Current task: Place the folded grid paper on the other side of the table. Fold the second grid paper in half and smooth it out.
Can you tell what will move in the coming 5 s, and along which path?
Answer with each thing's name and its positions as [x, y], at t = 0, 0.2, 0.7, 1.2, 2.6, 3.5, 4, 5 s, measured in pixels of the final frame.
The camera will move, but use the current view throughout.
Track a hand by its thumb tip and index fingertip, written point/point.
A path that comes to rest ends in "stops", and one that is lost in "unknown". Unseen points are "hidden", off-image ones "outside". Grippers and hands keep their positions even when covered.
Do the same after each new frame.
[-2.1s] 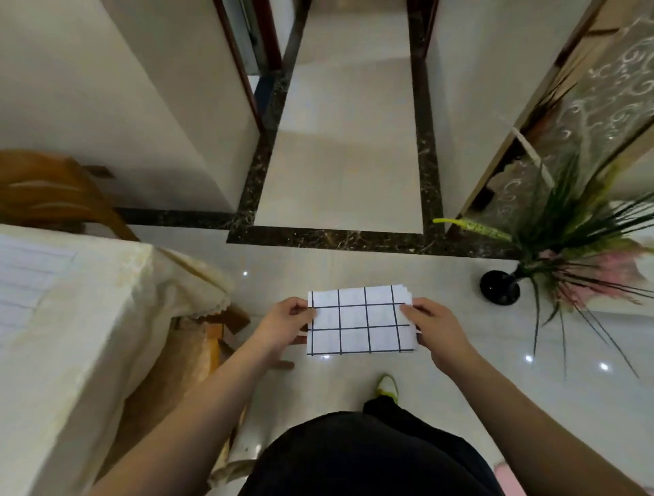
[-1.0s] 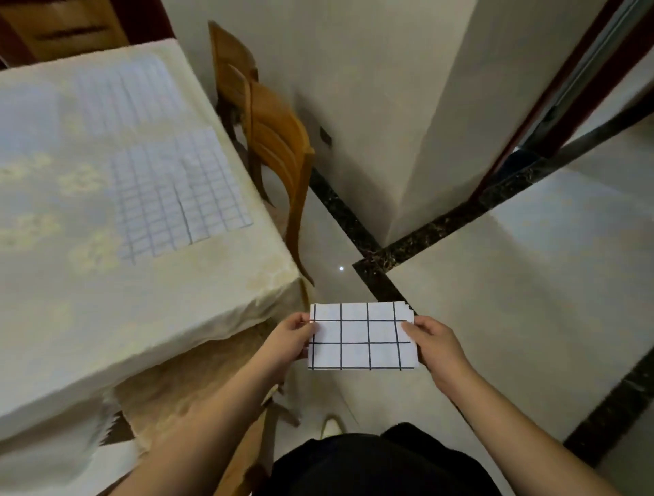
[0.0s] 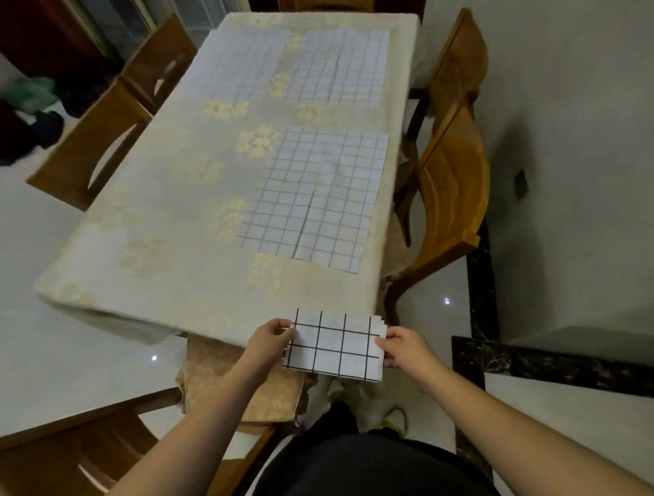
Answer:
white grid-patterned paper: [334, 345] [321, 328] [313, 322] stops
left hand: [293, 328]/[295, 328] [281, 313]/[283, 310] [274, 309]/[272, 297] [296, 333]/[299, 306] [376, 287]/[364, 271] [364, 248]/[349, 240] [344, 234]/[330, 227] [386, 257]/[355, 234]
right hand: [377, 340]/[375, 340] [361, 325]/[361, 326] [357, 302]/[363, 311] [324, 345]/[331, 316] [421, 282]/[417, 255] [405, 214]/[396, 203] [387, 185]/[373, 169] [399, 180]/[368, 166]

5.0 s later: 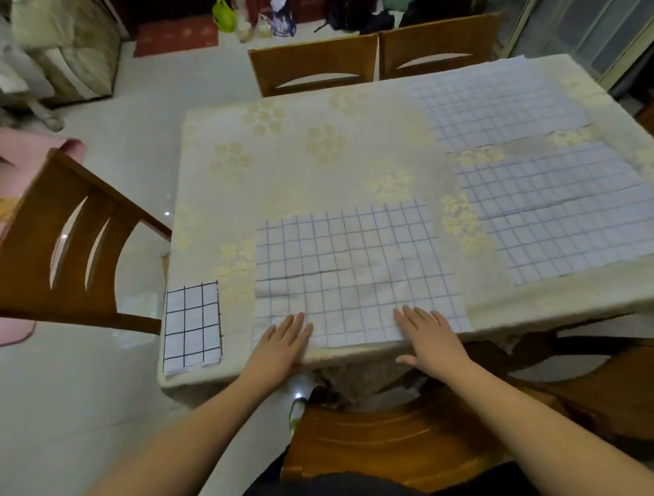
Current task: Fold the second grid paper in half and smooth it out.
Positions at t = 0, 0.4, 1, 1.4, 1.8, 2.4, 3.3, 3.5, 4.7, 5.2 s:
white grid-patterned paper: [353, 273] [349, 285] [348, 266] [343, 260] [344, 261] [351, 259] stops
left hand: [294, 371]/[306, 325] [280, 382]/[290, 357] [267, 269]/[264, 271] [270, 236]/[267, 240] [273, 235]/[268, 238] [318, 306]/[319, 282] [287, 294]/[286, 273] [296, 298]/[299, 283] [329, 273]/[332, 255] [339, 228]/[338, 221]
right hand: [396, 352]/[397, 305] [415, 357]/[405, 339] [426, 262]/[422, 260] [410, 224]/[406, 226] [400, 215]/[399, 217] [358, 290]/[359, 266] [388, 282]/[397, 259] [375, 289]/[385, 266] [368, 296]/[365, 293] [355, 294]/[349, 293]

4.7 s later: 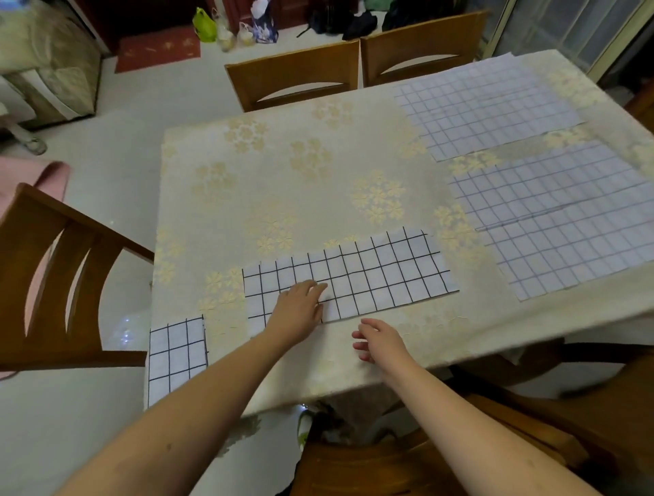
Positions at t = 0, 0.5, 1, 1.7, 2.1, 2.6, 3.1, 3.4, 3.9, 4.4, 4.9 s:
white grid-patterned paper: [349, 280] [349, 280] [349, 289] [341, 317] [345, 312] [356, 264] [352, 265] [344, 304] [345, 318] stops
left hand: [321, 302]/[323, 281] [329, 250]/[328, 241] [332, 257]/[325, 254] [311, 281]/[312, 280] [313, 278]/[316, 268] [315, 225]/[316, 218] [300, 283]/[300, 280] [296, 350]/[299, 346] [306, 363]/[302, 355] [334, 333]/[338, 307] [307, 303]/[302, 294]
right hand: [364, 326]/[361, 321] [350, 323]/[343, 321] [357, 311]/[356, 314] [373, 316]/[370, 324] [391, 302]/[387, 308] [413, 235]/[410, 235] [394, 289]/[395, 293] [378, 355]/[376, 359] [374, 378]/[378, 376] [357, 329]/[368, 302] [389, 324]/[395, 316]

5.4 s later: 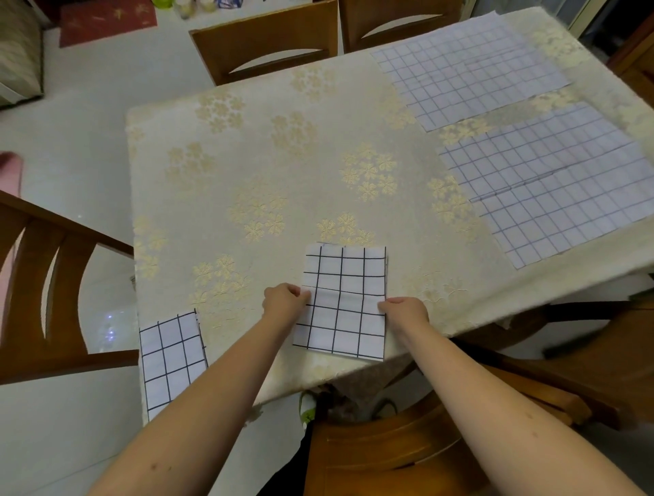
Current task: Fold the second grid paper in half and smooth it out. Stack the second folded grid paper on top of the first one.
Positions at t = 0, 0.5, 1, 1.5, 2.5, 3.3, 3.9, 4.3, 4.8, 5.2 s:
white grid-patterned paper: [342, 301] [346, 296] [347, 264] [346, 312] [350, 314] [348, 316] [345, 317] [344, 313] [324, 348] [287, 377]
left hand: [308, 291]/[300, 295] [307, 286]/[298, 274] [301, 261]/[304, 248] [304, 334]/[305, 329] [334, 325]/[334, 293] [317, 314]/[301, 306] [310, 323]/[310, 310] [304, 307]/[307, 304] [281, 350]/[284, 350] [239, 383]/[239, 380]
right hand: [380, 303]/[385, 300] [386, 294]/[391, 286] [395, 265]/[394, 256] [392, 337]/[386, 336] [367, 329]/[378, 294] [377, 317]/[387, 312] [378, 324]/[379, 321] [378, 324]/[379, 325] [361, 347]/[366, 350] [325, 370]/[330, 374]

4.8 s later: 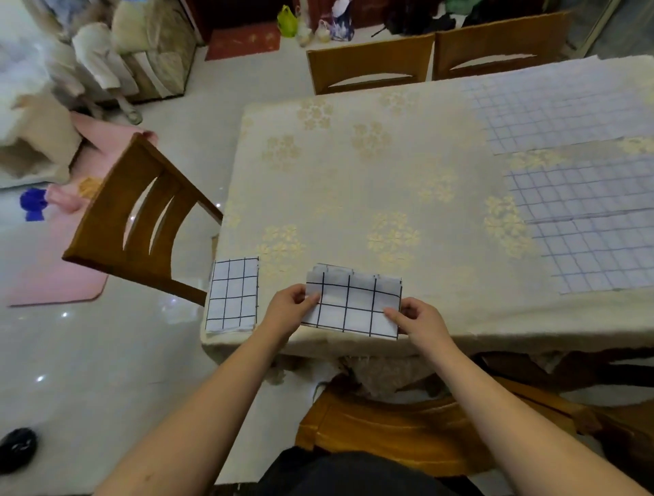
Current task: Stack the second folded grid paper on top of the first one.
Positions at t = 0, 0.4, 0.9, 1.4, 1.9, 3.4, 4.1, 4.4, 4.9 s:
white grid-patterned paper: [353, 302] [317, 313] [245, 341] [208, 336] [224, 303] [223, 291] [232, 294] stops
left hand: [318, 293]/[320, 295] [281, 306]/[281, 305] [204, 317]/[208, 301] [175, 302]/[182, 306] [213, 262]/[213, 268] [236, 259]/[243, 252] [227, 292]/[254, 277] [225, 289]/[257, 271] [232, 266]/[255, 247]
right hand: [384, 309]/[388, 314] [349, 316]/[353, 323] [273, 347]/[280, 346] [241, 343]/[235, 357] [233, 324]/[237, 332] [230, 315]/[238, 325] [230, 304]/[260, 309] [230, 304]/[260, 310] [226, 296]/[254, 293]

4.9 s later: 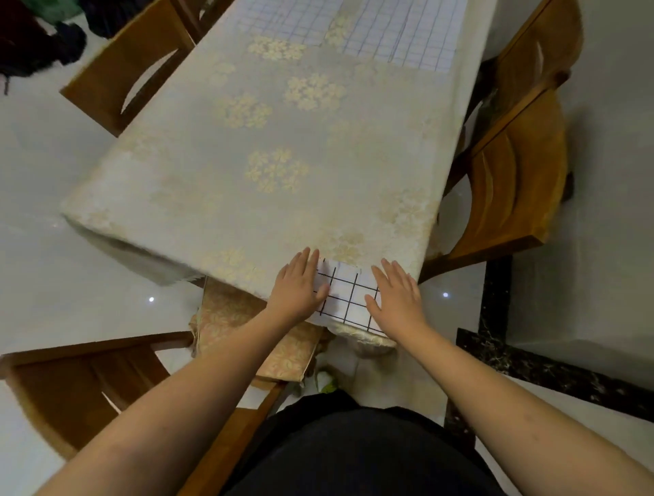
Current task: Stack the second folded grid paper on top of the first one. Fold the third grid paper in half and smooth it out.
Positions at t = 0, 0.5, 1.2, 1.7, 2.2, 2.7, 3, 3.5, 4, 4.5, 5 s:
left hand: [326, 282]/[315, 251] [300, 371]/[290, 349] outside/[98, 495] outside outside outside outside outside outside outside outside/[15, 26]
right hand: [367, 291]/[374, 262] [348, 369]/[351, 339] outside/[176, 460] outside outside outside outside outside outside outside [8, 30]/[39, 42]

